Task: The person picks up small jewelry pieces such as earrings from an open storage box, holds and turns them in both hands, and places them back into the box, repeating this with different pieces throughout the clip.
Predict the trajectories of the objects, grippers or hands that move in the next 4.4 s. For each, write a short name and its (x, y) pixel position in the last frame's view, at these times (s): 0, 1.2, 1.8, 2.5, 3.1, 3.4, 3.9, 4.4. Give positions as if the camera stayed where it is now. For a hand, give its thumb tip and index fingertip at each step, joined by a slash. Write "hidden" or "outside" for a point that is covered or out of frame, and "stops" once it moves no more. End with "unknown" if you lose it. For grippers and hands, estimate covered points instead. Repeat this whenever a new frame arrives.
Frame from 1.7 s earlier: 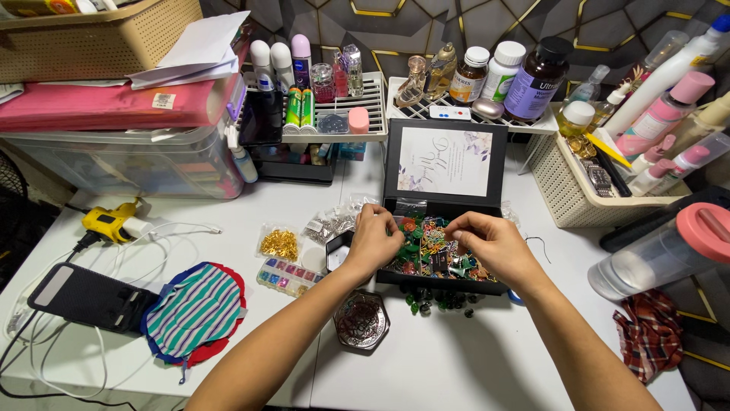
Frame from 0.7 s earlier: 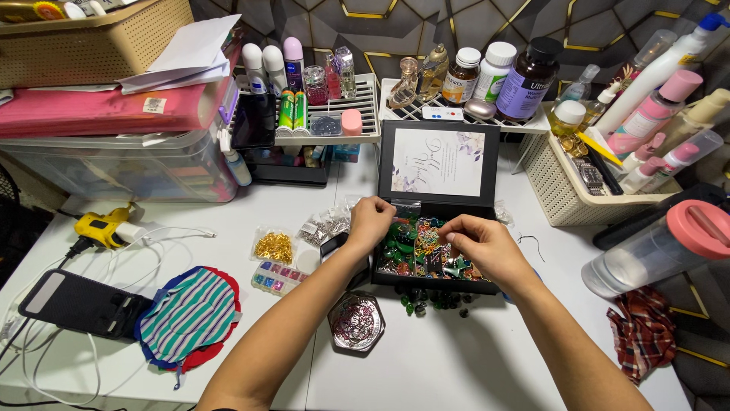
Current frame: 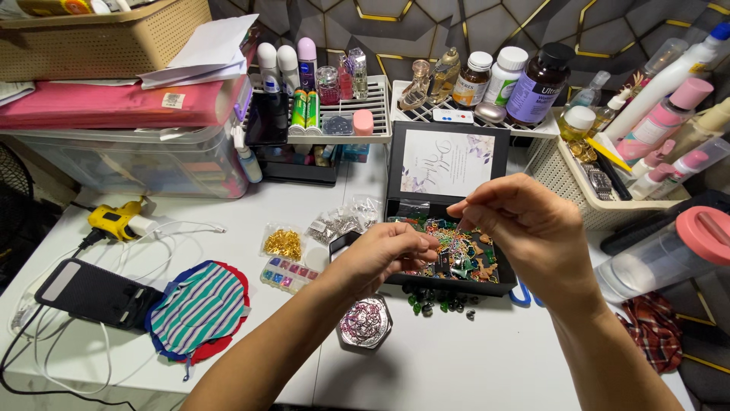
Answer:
small metal hoop earring: (453, 219) (427, 242) (431, 249) (426, 255) (418, 270) (421, 263) (422, 250) (380, 281)
left hand: (423, 238)/(425, 245) (410, 246)/(402, 213) (416, 248)/(410, 228) (420, 255)/(404, 237) (414, 255)/(403, 246) (411, 253)/(407, 246) (417, 253)/(416, 252) (388, 267)/(386, 266)
right hand: (473, 214)/(472, 200) (445, 247)/(436, 238) (447, 251)/(441, 244) (433, 257)/(444, 231) (428, 269)/(434, 255) (435, 261)/(441, 240) (429, 249)/(429, 235) (424, 271)/(417, 263)

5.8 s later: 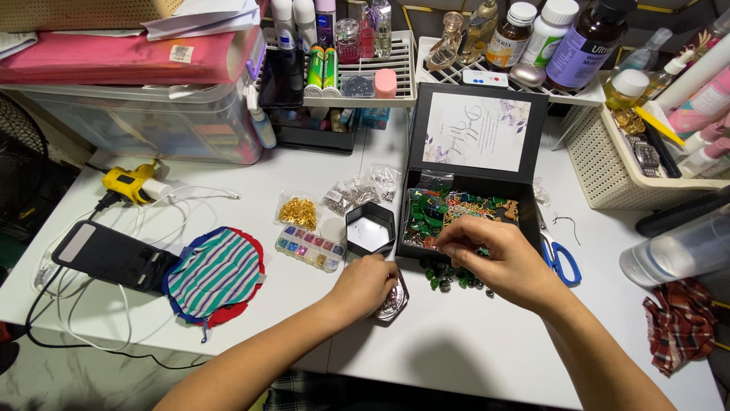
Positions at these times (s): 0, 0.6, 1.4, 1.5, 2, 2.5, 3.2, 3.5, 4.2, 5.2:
pink wire hoop earring: hidden hidden hidden hidden hidden (488, 222) (506, 195) (505, 205) (473, 250) (465, 232)
left hand: (395, 281)/(391, 279) (392, 227)/(388, 225) (423, 227)/(429, 224) (427, 221)/(422, 217) (426, 211)/(417, 211) (427, 209)/(420, 211) (451, 208)/(448, 215) (458, 217)/(455, 229) (461, 232)/(465, 242) (458, 224)/(466, 212)
right hand: (446, 252)/(438, 244) (471, 218)/(466, 215) (477, 223)/(475, 218) (483, 223)/(483, 219) (476, 228)/(483, 221) (485, 219)/(489, 218) (527, 185)/(527, 185) (530, 204)/(533, 198) (505, 237)/(506, 233) (477, 225)/(480, 220)

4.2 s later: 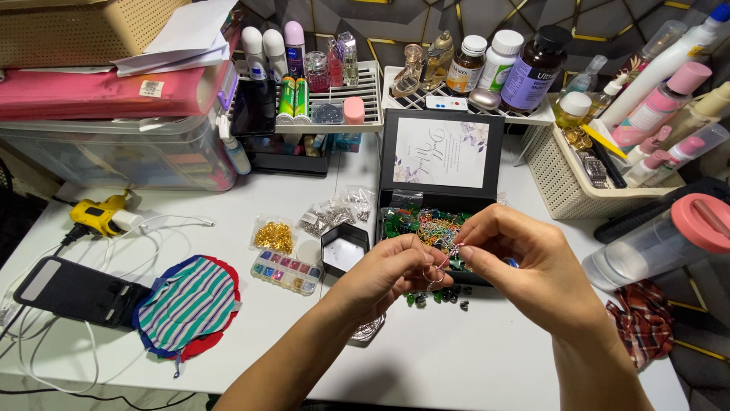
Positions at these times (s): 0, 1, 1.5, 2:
pink wire hoop earring: (439, 268) (431, 251) (426, 245) (428, 237)
left hand: (428, 252)/(433, 261) (423, 245)/(429, 233) (421, 245)/(423, 236) (407, 236)/(407, 209)
right hand: (466, 254)/(466, 250) (442, 244)/(444, 239) (433, 246)/(430, 249) (441, 234)/(440, 235)

